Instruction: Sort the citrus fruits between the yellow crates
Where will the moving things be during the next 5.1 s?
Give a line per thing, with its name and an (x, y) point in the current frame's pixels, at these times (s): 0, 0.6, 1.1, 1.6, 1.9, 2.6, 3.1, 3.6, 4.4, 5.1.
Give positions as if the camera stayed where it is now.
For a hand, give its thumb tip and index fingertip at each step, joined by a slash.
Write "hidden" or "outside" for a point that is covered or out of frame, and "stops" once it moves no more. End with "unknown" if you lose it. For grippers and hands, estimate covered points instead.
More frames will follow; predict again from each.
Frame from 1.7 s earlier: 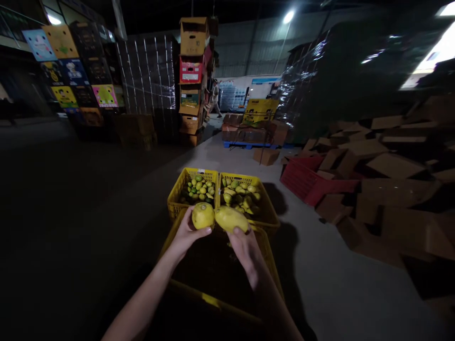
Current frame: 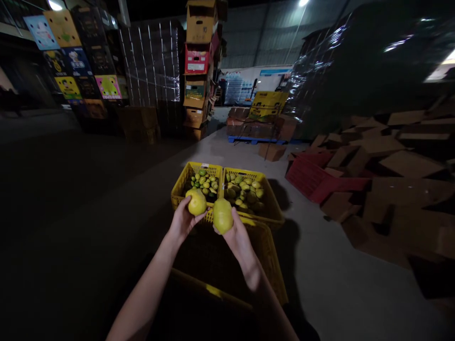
round yellow citrus fruit: (196, 202) (193, 216) (191, 216) (194, 212) (192, 212) (190, 210) (196, 209) (195, 211) (194, 220) (187, 210)
oval yellow-green citrus fruit: (223, 216) (228, 219) (220, 228) (220, 221) (222, 222) (226, 224) (227, 224) (230, 224) (231, 230) (258, 218)
left hand: (193, 196)/(199, 195) (189, 197)/(200, 204) (189, 203)/(196, 205) (191, 201)/(200, 206) (187, 202)/(201, 209) (184, 200)/(194, 200) (190, 198)/(204, 202) (191, 203)/(203, 204) (194, 204)/(200, 208) (181, 199)/(193, 201)
right hand: (232, 209)/(218, 209) (244, 205)/(221, 207) (230, 205)/(214, 215) (222, 211)/(216, 213) (223, 211)/(220, 211) (228, 208)/(220, 214) (233, 207)/(221, 215) (234, 212)/(225, 214) (234, 210)/(225, 219) (269, 206)/(255, 208)

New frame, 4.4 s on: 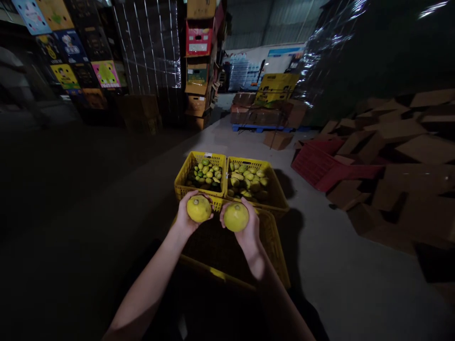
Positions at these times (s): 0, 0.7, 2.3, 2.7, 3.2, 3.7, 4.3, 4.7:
round yellow citrus fruit: (198, 208) (191, 199) (206, 207) (216, 216) (215, 217) (236, 207) (240, 201) (241, 199)
oval yellow-green citrus fruit: (236, 217) (264, 206) (244, 210) (225, 196) (207, 192) (209, 192) (211, 192) (204, 194)
left hand: (198, 192)/(204, 196) (185, 188)/(197, 190) (203, 195)/(206, 190) (213, 199)/(218, 199) (212, 191)/(213, 191) (220, 202)/(208, 184) (208, 189)/(207, 185) (197, 184)/(208, 183)
right hand: (239, 197)/(230, 207) (275, 194)/(261, 195) (259, 195)/(242, 199) (226, 204)/(227, 190) (204, 225)/(216, 203) (223, 209)/(239, 195) (234, 206)/(245, 196) (254, 197)/(246, 198)

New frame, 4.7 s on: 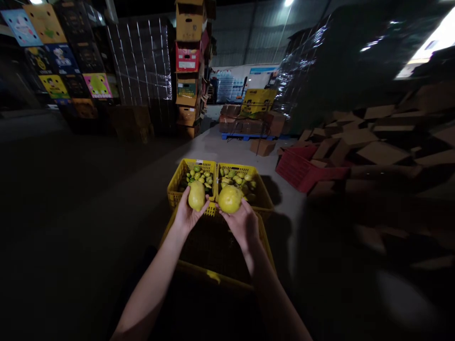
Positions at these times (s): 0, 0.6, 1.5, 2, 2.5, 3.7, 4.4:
round yellow citrus fruit: (230, 199) (233, 213) (234, 207) (228, 207) (228, 208) (230, 196) (224, 200)
oval yellow-green citrus fruit: (196, 196) (202, 206) (198, 202) (201, 202) (197, 198) (197, 189) (196, 197)
left hand: (190, 188)/(200, 186) (198, 191)/(209, 195) (193, 192)/(205, 192) (193, 195)/(210, 200) (196, 192)/(200, 196) (190, 189)/(196, 184) (187, 189)/(201, 190)
right hand: (240, 196)/(234, 197) (239, 199)/(231, 202) (245, 200)/(233, 197) (236, 201)/(228, 199) (234, 200)/(227, 202) (233, 202)/(236, 196) (229, 198)/(228, 197)

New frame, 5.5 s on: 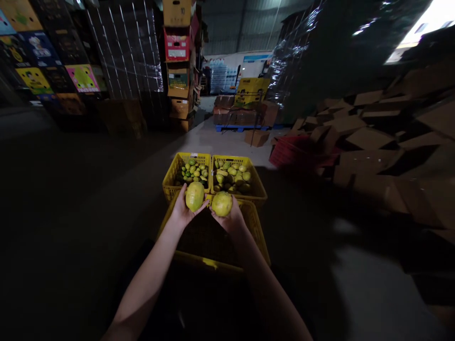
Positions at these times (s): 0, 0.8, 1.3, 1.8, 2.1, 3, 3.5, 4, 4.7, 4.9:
round yellow citrus fruit: (222, 204) (226, 205) (224, 207) (222, 201) (221, 197) (220, 192) (220, 189) (225, 196) (218, 196) (221, 195)
oval yellow-green citrus fruit: (195, 196) (189, 201) (191, 205) (191, 202) (190, 195) (194, 187) (192, 187) (189, 193) (190, 199) (189, 195)
left hand: (188, 186)/(199, 185) (187, 183)/(197, 190) (191, 186)/(200, 196) (189, 185)/(199, 191) (186, 187)/(196, 190) (202, 195)/(190, 179) (184, 184)/(194, 180) (181, 182)/(196, 184) (184, 180)/(195, 187) (183, 179)/(192, 186)

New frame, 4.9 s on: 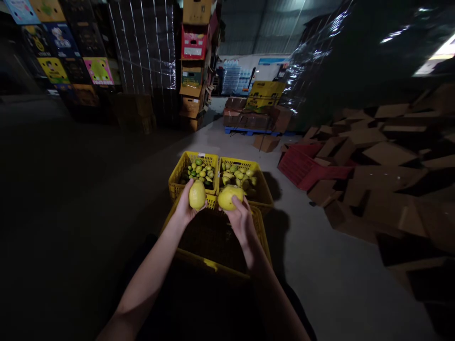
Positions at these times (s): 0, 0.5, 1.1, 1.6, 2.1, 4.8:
round yellow citrus fruit: (230, 198) (229, 201) (227, 203) (230, 198) (232, 195) (251, 206)
oval yellow-green citrus fruit: (197, 195) (197, 195) (199, 194) (197, 187) (200, 188) (195, 217)
left hand: (192, 179)/(201, 186) (192, 184)/(200, 187) (193, 185)/(206, 190) (200, 182)/(197, 181) (213, 195)/(196, 179) (197, 201)/(202, 202)
right hand: (232, 195)/(231, 191) (239, 192)/(229, 193) (235, 193)/(226, 195) (228, 198)/(229, 194) (221, 200)/(237, 186) (259, 198)/(255, 197)

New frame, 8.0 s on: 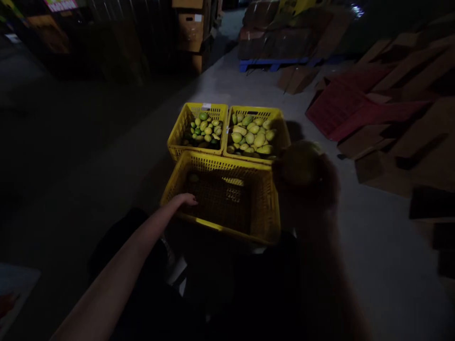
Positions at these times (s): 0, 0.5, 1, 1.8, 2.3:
round yellow citrus fruit: hidden (284, 175) (293, 171) (241, 167) (247, 161)
oval yellow-green citrus fruit: (193, 177) (197, 180) (201, 182) (212, 165) (208, 162)
left hand: (198, 206)/(195, 205) (194, 183)/(198, 178) (200, 188)/(199, 180) (219, 174)/(208, 151) (216, 170)/(207, 146)

